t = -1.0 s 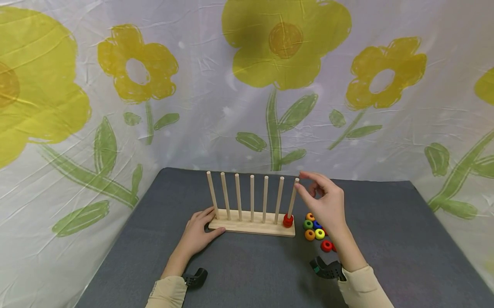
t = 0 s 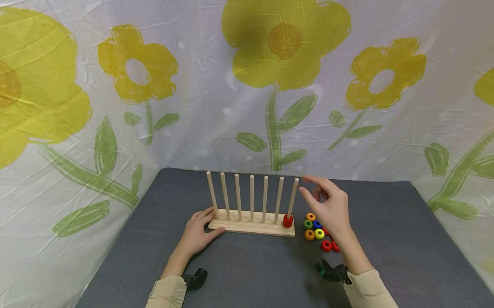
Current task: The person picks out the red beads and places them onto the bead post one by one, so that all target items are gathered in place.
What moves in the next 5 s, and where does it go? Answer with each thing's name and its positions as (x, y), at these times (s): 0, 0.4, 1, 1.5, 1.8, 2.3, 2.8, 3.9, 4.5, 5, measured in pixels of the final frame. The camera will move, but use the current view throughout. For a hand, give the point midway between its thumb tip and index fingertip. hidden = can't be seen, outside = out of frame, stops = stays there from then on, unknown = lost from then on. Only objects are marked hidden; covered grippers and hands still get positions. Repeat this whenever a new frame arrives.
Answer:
right hand: (295, 183) (299, 188) (305, 194) (310, 198) (313, 200) (317, 203) (322, 205) (335, 218) (337, 221) (333, 223)

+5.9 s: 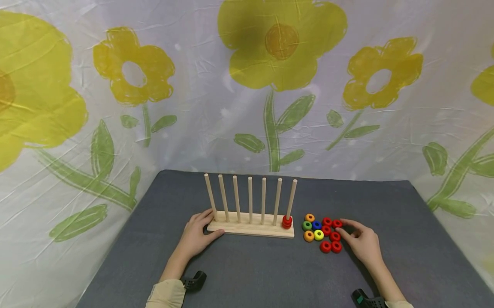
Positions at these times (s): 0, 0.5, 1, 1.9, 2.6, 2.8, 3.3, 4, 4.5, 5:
red wooden ring bead: (337, 224) (337, 225) (338, 225) (340, 224) (340, 219) (340, 218) (339, 216) (334, 213) (330, 211) (325, 211)
right hand: (330, 223) (330, 223) (330, 224) (331, 222) (332, 218) (332, 217) (331, 217) (325, 214) (322, 212) (318, 211)

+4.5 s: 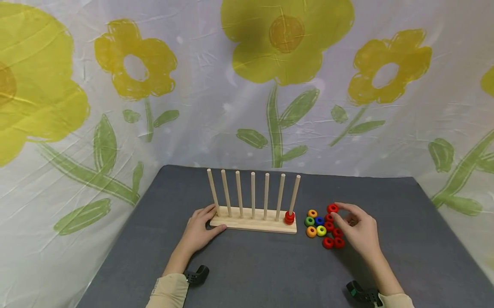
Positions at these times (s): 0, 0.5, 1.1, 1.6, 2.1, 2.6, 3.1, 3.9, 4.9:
red wooden ring bead: (333, 208) (328, 207) (324, 206) (320, 206) (317, 206) (316, 204) (314, 202) (311, 200) (308, 197)
right hand: (325, 209) (321, 207) (316, 207) (312, 207) (309, 206) (310, 205) (307, 203) (303, 201) (301, 198)

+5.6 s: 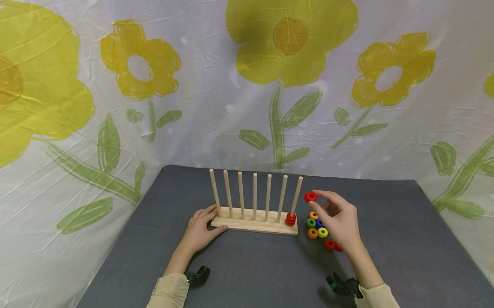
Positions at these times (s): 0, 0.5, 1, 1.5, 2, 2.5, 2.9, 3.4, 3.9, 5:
red wooden ring bead: (310, 197) (311, 195) (311, 195) (312, 194) (312, 191) (312, 189) (311, 187) (311, 185) (309, 183) (306, 179)
right hand: (304, 198) (305, 197) (305, 196) (306, 193) (305, 192) (305, 190) (305, 188) (305, 186) (303, 183) (300, 179)

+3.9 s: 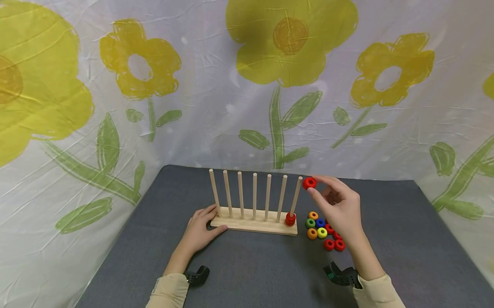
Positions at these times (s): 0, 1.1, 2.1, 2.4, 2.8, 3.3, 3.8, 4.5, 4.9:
red wooden ring bead: (309, 183) (306, 179) (304, 176) (301, 176) (297, 194) (292, 214) stops
right hand: (303, 183) (300, 179) (297, 176) (294, 176) (294, 177) (296, 178) (299, 182) (307, 191) (311, 194)

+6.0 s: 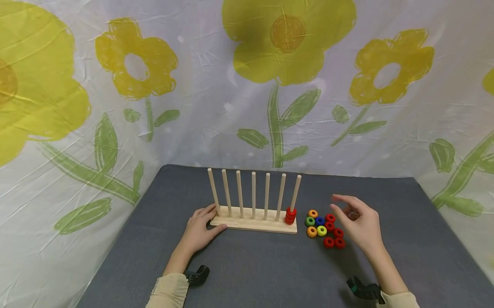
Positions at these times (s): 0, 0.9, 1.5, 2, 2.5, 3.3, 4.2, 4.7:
red wooden ring bead: (340, 243) (340, 243) (340, 243) (340, 243) (339, 242) (340, 242) (343, 234) (344, 232)
right hand: (324, 201) (335, 217) (337, 229) (335, 236) (332, 240) (332, 242) (334, 233) (335, 231)

